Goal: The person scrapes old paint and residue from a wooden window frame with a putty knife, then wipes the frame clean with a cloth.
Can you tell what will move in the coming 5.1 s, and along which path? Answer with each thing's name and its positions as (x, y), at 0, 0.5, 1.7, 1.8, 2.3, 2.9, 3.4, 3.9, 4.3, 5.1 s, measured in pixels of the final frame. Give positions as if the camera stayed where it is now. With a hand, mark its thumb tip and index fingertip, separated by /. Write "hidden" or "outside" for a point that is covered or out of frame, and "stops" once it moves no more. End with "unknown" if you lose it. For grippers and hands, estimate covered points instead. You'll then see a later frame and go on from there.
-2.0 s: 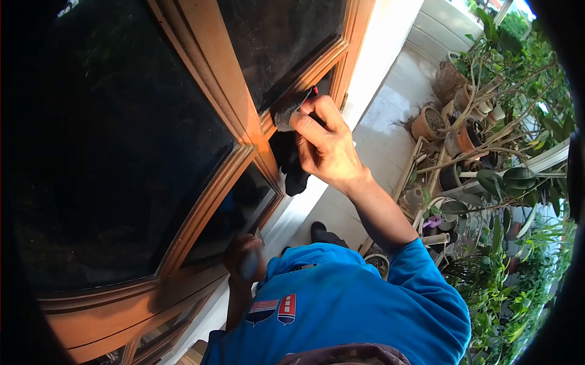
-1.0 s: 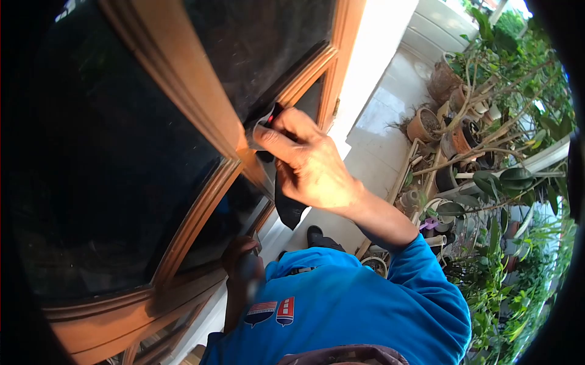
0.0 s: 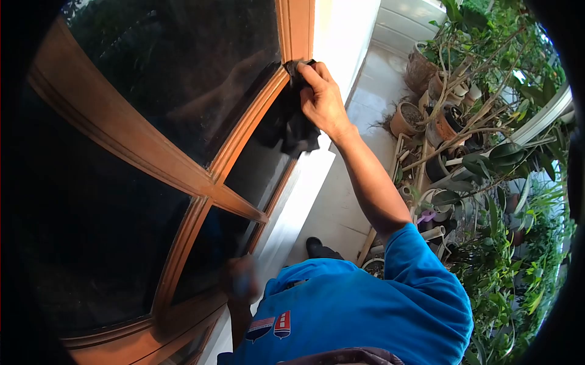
black cloth with red markings: (300, 117) (296, 116) (295, 116) (291, 116) (293, 118) (294, 152) (292, 106) (293, 115) (266, 199) (224, 227)
putty knife with black and blue handle: (242, 281) (236, 282) (243, 275) (244, 273) (243, 276) (244, 275) (242, 274) (242, 276) (242, 287) (233, 303)
left hand: (254, 278)/(247, 265) (246, 279)/(237, 267) (253, 274)/(245, 261) (254, 272)/(247, 258) (253, 274)/(245, 262) (254, 273)/(247, 263) (251, 277)/(243, 264) (253, 275)/(247, 263) (251, 281)/(244, 272) (241, 299)/(233, 289)
right hand: (310, 92)/(295, 68) (304, 88)/(299, 69) (301, 100)/(290, 82) (298, 107)/(284, 88) (301, 103)/(287, 85) (314, 98)/(305, 69) (303, 91)/(295, 65) (295, 103)/(280, 82) (286, 179)/(270, 161) (236, 219)/(211, 201)

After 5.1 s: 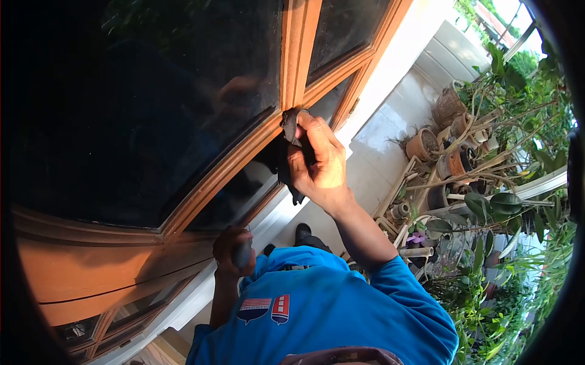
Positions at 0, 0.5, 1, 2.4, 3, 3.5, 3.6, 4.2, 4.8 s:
black cloth with red markings: (289, 155) (278, 176) (248, 196) (195, 228) (304, 160) (321, 187) (331, 185) (348, 202) (350, 184)
putty knife with black and blue handle: (242, 252) (246, 252) (228, 284) (210, 315) (241, 274) (305, 227) (319, 217) (341, 184) (335, 164)
left hand: (251, 250)/(249, 235) (252, 247)/(250, 234) (239, 275)/(231, 267) (224, 315)/(218, 296) (256, 279)/(253, 263) (313, 229)/(317, 217) (325, 217)/(331, 208) (346, 189)/(347, 184) (341, 165)/(342, 161)
right hand: (299, 152)/(292, 122) (294, 153)/(282, 120) (269, 164)/(266, 139) (204, 253)/(186, 245) (285, 175)/(296, 155) (325, 184)/(329, 180) (334, 185)/(338, 178) (353, 184)/(347, 185) (344, 192)/(353, 169)

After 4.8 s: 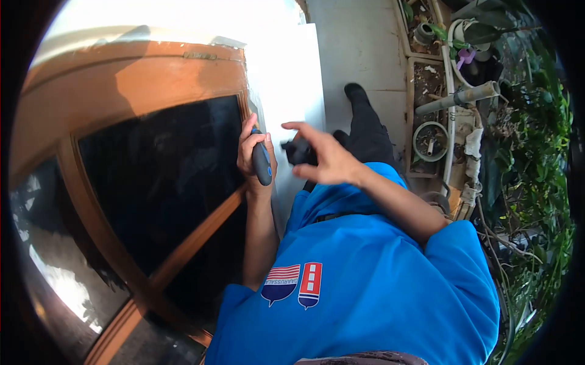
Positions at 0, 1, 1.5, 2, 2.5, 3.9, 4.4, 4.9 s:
black cloth with red markings: (298, 151) (259, 91) (253, 61) (256, 72) (232, 49) (202, 49) (251, 62) (183, 65)
putty knife with black and blue handle: (259, 148) (237, 112) (232, 115) (225, 124) (224, 129) (208, 141) (230, 145) (231, 181)
left hand: (269, 133)/(261, 135) (245, 112)/(237, 109) (239, 119)/(231, 112) (233, 128)/(217, 119) (237, 132)/(217, 126) (227, 131)/(206, 130) (244, 140)/(229, 137) (242, 173)/(229, 173)
right hand: (299, 171)/(285, 126) (253, 118)/(246, 87) (248, 80)/(244, 57) (245, 101)/(237, 70) (226, 52)/(216, 38) (219, 62)/(202, 44) (240, 82)/(236, 65) (182, 93)/(158, 74)

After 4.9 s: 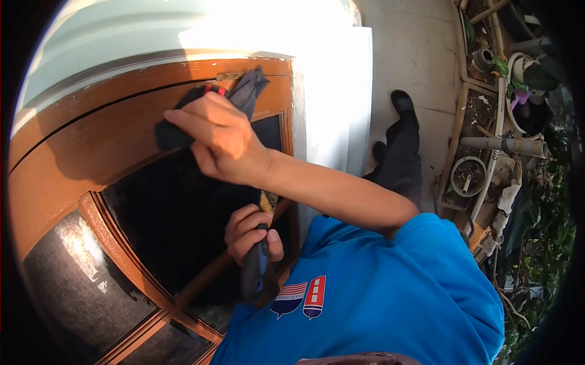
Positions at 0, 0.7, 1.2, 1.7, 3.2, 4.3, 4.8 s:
black cloth with red markings: (212, 102) (150, 107) hidden (124, 126) (188, 152) hidden (248, 109)
putty knife with black and blue handle: (261, 235) (264, 254) (266, 260) (265, 261) (236, 286) (242, 285) (249, 274)
left hand: (273, 227)/(259, 230) (278, 240)/(264, 241) (280, 243)/(266, 248) (279, 242)/(266, 246) (250, 278)/(235, 286) (254, 269)/(239, 275) (262, 262)/(248, 267)
right hand: (212, 134)/(181, 117) (181, 163)/(142, 157) unknown

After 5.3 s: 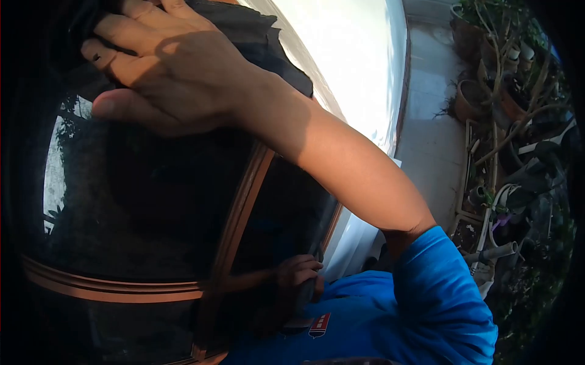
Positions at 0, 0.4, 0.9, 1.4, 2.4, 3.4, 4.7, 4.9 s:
black cloth with red markings: (210, 32) (337, 195) (337, 221) (343, 211) (367, 267) (361, 265) (360, 257) (366, 262)
putty knife with black and blue handle: (308, 285) (322, 275) (321, 275) (326, 267) (330, 264) (327, 261) (340, 244) (333, 261)
left hand: (322, 274)/(315, 272) (331, 273)/(326, 270) (328, 273)/(324, 268) (332, 264)/(331, 261) (341, 261)/(341, 262) (338, 257)/(335, 258) (349, 245)/(348, 242) (343, 258)/(342, 259)
right hand: (104, 117)/(98, 64) (315, 217)/(319, 195) (319, 241)/(327, 236) (332, 227)/(338, 222) (334, 298)/(345, 267) (332, 288)/(336, 266) (338, 270)/(347, 263) (338, 285)/(342, 271)

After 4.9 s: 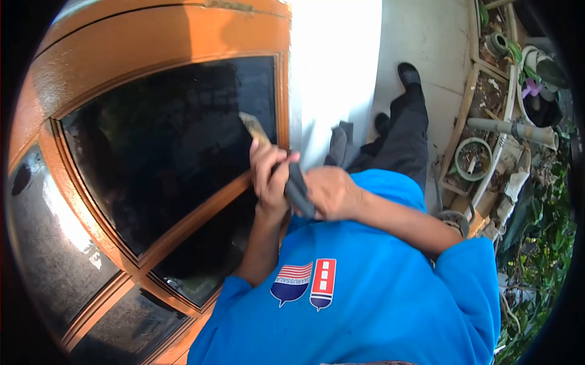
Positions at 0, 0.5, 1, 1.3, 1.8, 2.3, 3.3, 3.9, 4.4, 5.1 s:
black cloth with red markings: (335, 155) (311, 149) (286, 149) (274, 87) (279, 67) (225, 102) (262, 104) (285, 135) (209, 120) (278, 194)
putty knife with black and blue handle: (279, 167) (230, 157) (221, 158) (201, 227) (187, 252) (185, 289) (192, 302) (202, 296) (209, 301) (229, 300)
left hand: (297, 156)/(289, 163) (256, 135)/(240, 153) (251, 135)/(234, 148) (230, 241)/(214, 248) (210, 280)/(185, 269) (202, 330)/(146, 315) (213, 332)/(159, 325) (222, 324)/(169, 316) (223, 316)/(191, 305) (242, 300)/(222, 299)
right hand: (299, 201)/(295, 181) (268, 188)/(243, 167) (269, 189)/(268, 147) (249, 96)/(246, 82) (255, 101)/(246, 73) (203, 165)/(193, 107) (244, 143)/(234, 114) (273, 187)/(266, 153) (215, 173)/(188, 148) (282, 195)/(266, 190)

